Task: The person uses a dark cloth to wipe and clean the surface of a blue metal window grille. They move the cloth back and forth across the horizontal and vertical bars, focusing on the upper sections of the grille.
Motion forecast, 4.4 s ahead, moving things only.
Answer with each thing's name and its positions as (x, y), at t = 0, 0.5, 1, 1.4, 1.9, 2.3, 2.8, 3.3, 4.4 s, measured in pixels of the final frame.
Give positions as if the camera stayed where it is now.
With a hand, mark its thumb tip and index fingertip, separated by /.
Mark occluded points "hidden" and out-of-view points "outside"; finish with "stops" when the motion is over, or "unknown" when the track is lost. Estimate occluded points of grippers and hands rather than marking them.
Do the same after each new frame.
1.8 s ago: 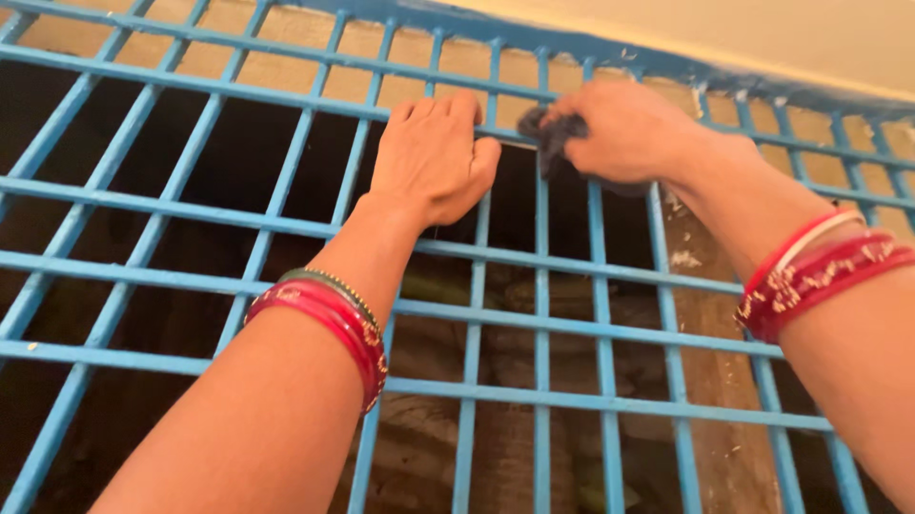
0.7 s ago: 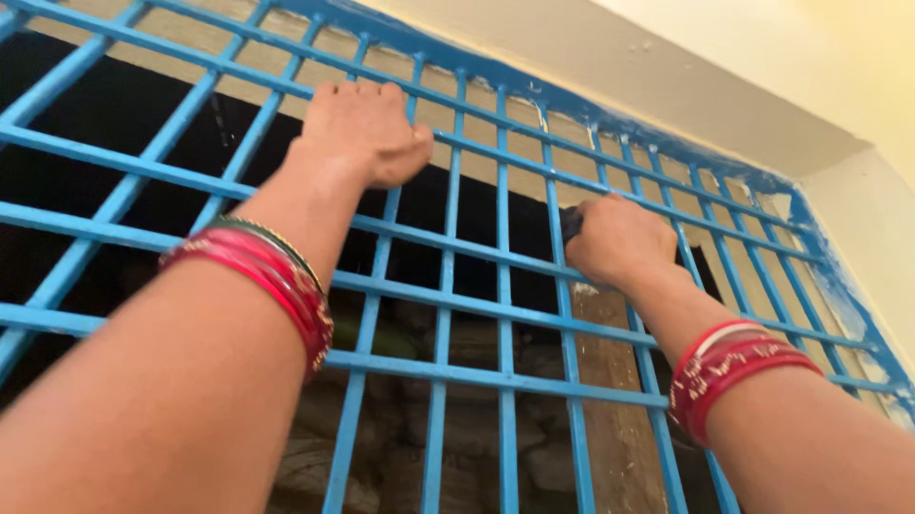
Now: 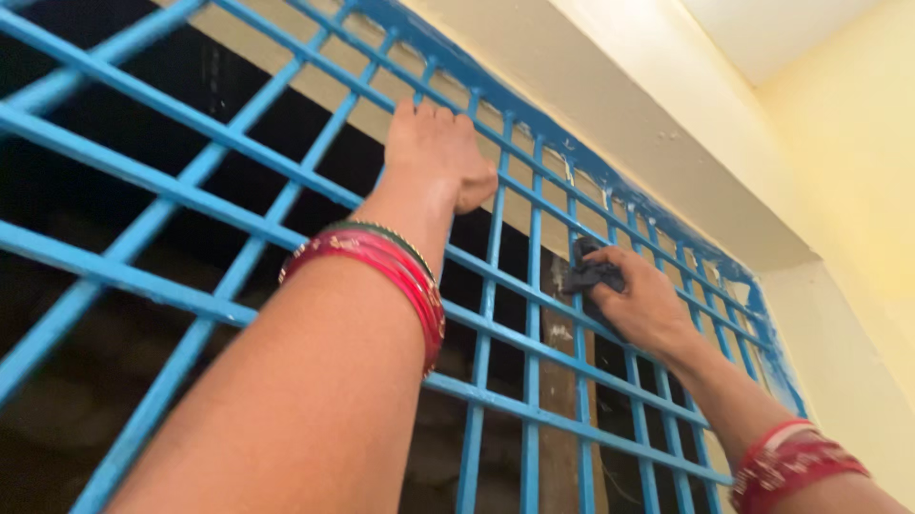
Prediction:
dark cloth: (590, 271) (578, 247) (585, 308) (530, 226) (524, 274) (512, 250) (500, 255) (462, 194) (458, 267)
left hand: (476, 165)/(447, 130) (470, 179)/(448, 143) (466, 170)/(448, 140) (461, 185)/(446, 149) (452, 172)/(440, 144) (449, 179)/(437, 152) (457, 184)/(452, 154) (396, 147)/(364, 125) (405, 162)/(381, 133)
right hand: (595, 288)/(589, 260) (582, 254)/(567, 234) (589, 309)/(567, 299) (543, 232)/(526, 211) (541, 282)/(513, 264) (543, 259)/(518, 235) (525, 259)/(491, 238) (470, 208)/(476, 178) (473, 287)/(470, 258)

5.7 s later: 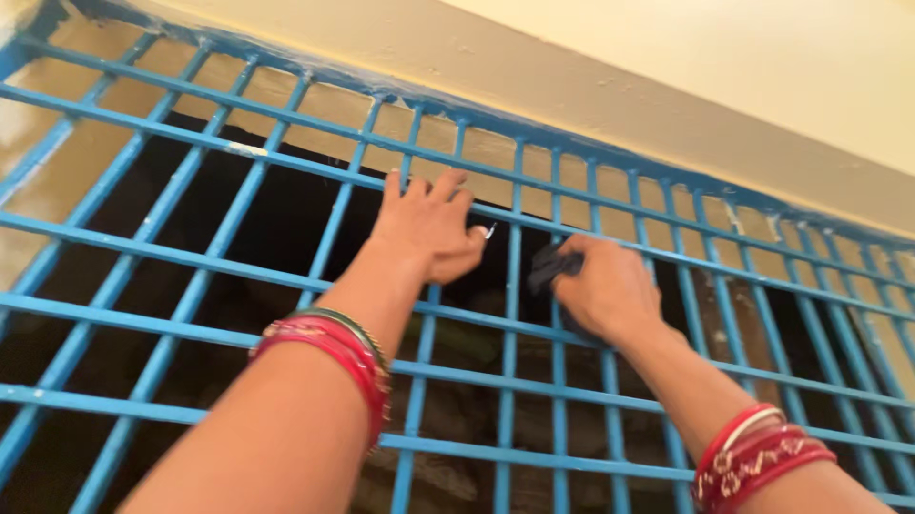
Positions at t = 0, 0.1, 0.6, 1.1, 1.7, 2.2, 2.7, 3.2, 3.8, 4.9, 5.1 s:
dark cloth: (550, 268) (555, 251) (545, 309) (491, 232) (490, 275) (429, 214) (397, 204) (369, 239) (515, 294) outside outside
left hand: (479, 234)/(460, 197) (492, 247)/(468, 205) (467, 224)/(453, 205) (444, 218)/(441, 204) (425, 192)/(429, 177) (282, 175)/(299, 164) (264, 159)/(290, 159) (253, 149)/(289, 149) (275, 162)/(301, 149) (447, 343)/(439, 318) (498, 373)/(485, 344)
right hand: (564, 282)/(566, 254) (560, 262)/(566, 237) (542, 317)/(549, 300) (498, 246)/(507, 224) (494, 289)/(504, 271) (430, 235)/(450, 207) (400, 211)/(426, 187) (373, 253)/(393, 224) (492, 235)/(500, 242) (604, 429)/(601, 489) (641, 470)/(658, 511)

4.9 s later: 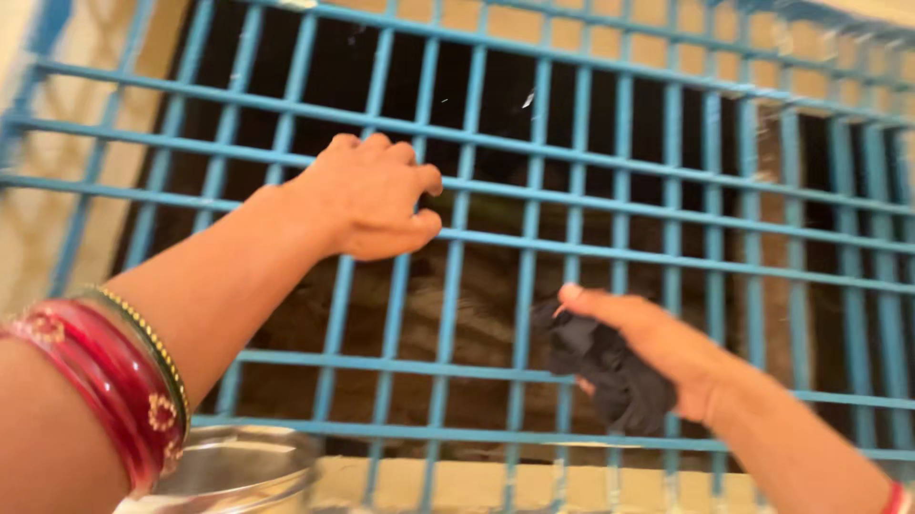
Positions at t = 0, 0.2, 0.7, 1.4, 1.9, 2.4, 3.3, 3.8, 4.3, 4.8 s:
dark cloth: (610, 368) (640, 397) (745, 272) (592, 70) (759, 111) (579, 80) (683, 87) (600, 69) (704, 94) (570, 100)
left hand: (427, 218)/(425, 191) (473, 244)/(468, 215) (549, 171)/(544, 143) (563, 102)/(535, 56) (551, 86)/(505, 59) (545, 84)/(490, 46) (538, 76)/(488, 50) (536, 72)/(492, 46) (538, 73)/(492, 52) (544, 70)/(499, 43)
right hand: (568, 289)/(564, 334) (592, 323)/(604, 353) (725, 202)/(720, 230) (598, 93)/(593, 68) (756, 128)/(754, 99) (596, 99)/(582, 73) (684, 111)/(679, 79) (619, 96)/(601, 74) (716, 116)/(708, 91) (593, 121)/(579, 98)

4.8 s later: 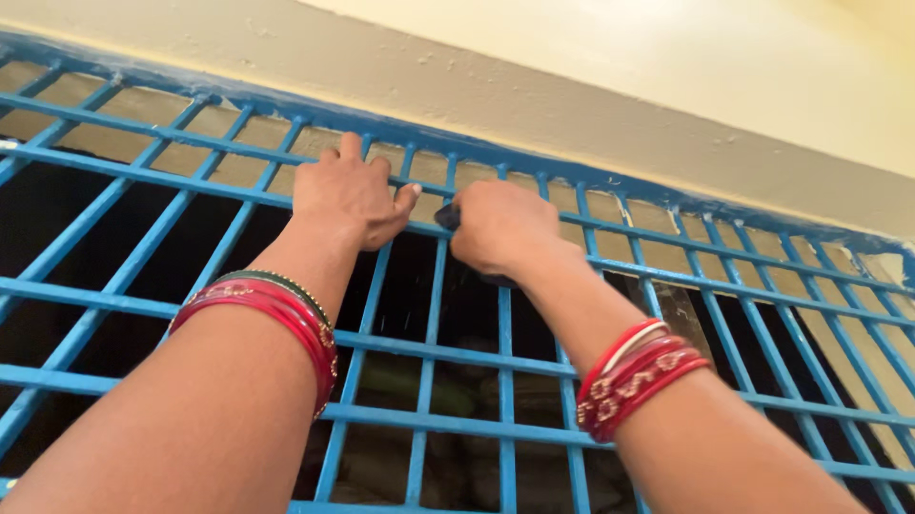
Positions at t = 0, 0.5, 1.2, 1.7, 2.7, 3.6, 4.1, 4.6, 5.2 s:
dark cloth: (449, 217) (573, 244) (488, 238) (642, 249) (595, 252) (632, 322) (627, 359) (594, 371) (584, 394)
left hand: (417, 188)/(377, 172) (400, 187)/(364, 171) (409, 195)/(372, 181) (409, 200)/(367, 194) (426, 197)/(390, 164) (479, 293)/(441, 285) (438, 317)/(406, 293) (409, 344)/(374, 342) (387, 324)/(350, 277)
right hand: (473, 234)/(459, 218) (577, 258)/(566, 236) (497, 258)/(486, 235) (649, 267)/(639, 246) (578, 242)/(587, 227) (632, 339)/(623, 322) (620, 368)/(614, 352) (591, 383)/(592, 368) (587, 409)/(588, 382)

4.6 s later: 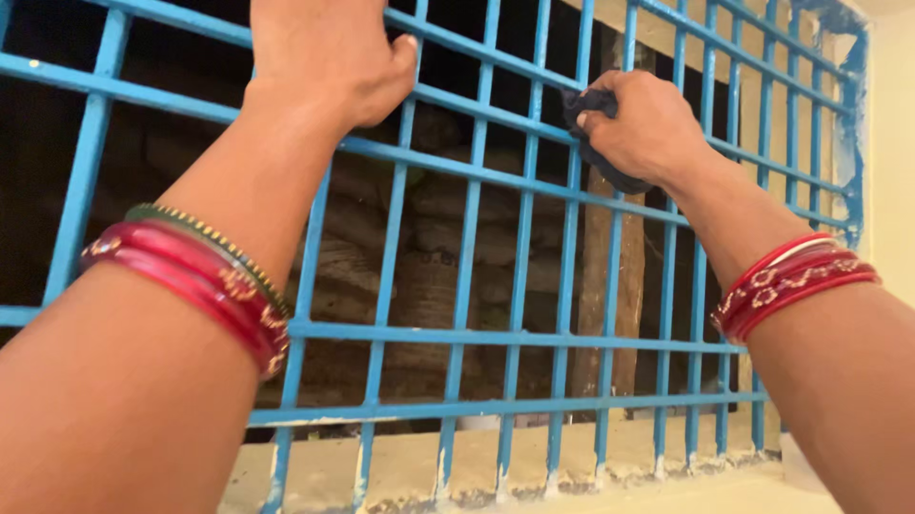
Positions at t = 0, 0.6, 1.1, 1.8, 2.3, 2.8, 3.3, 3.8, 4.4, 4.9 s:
dark cloth: (590, 111) (580, 128) outside outside (700, 81) (628, 70) (648, 85) (649, 114) (860, 204) (874, 208)
left hand: (413, 38)/(370, 27) (390, 4)/outside (498, 24)/outside outside outside outside outside (669, 74)/(615, 50) (726, 104)/(666, 65) (752, 97)/(697, 83)
right hand: (584, 122)/(589, 108) (578, 142)/(588, 118) outside (549, 7)/outside (687, 88)/(690, 66) (626, 90)/(629, 63) (639, 101)/(642, 74) (634, 136)/(645, 100) (850, 208)/(851, 188) (852, 208)/(863, 206)

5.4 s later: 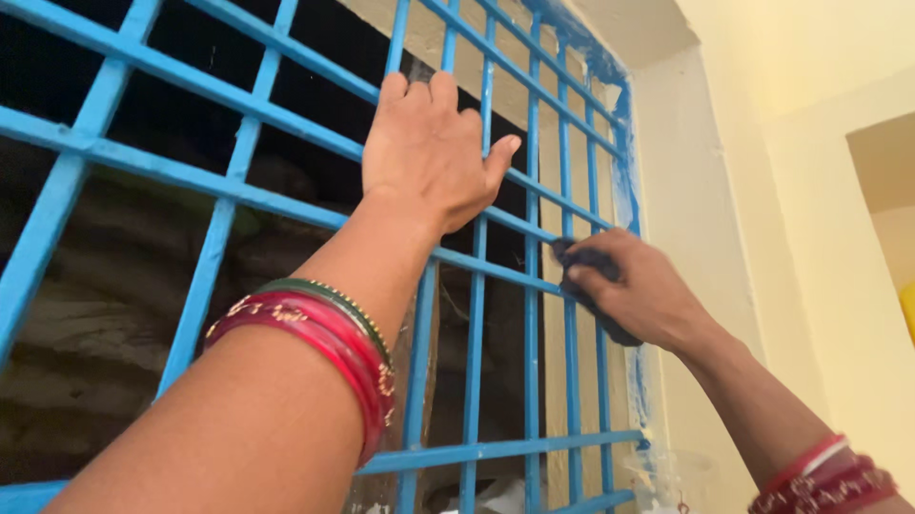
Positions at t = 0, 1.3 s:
left hand: (510, 133)/(449, 132) (516, 135)/(473, 144)
right hand: (577, 267)/(573, 249) (583, 296)/(576, 264)

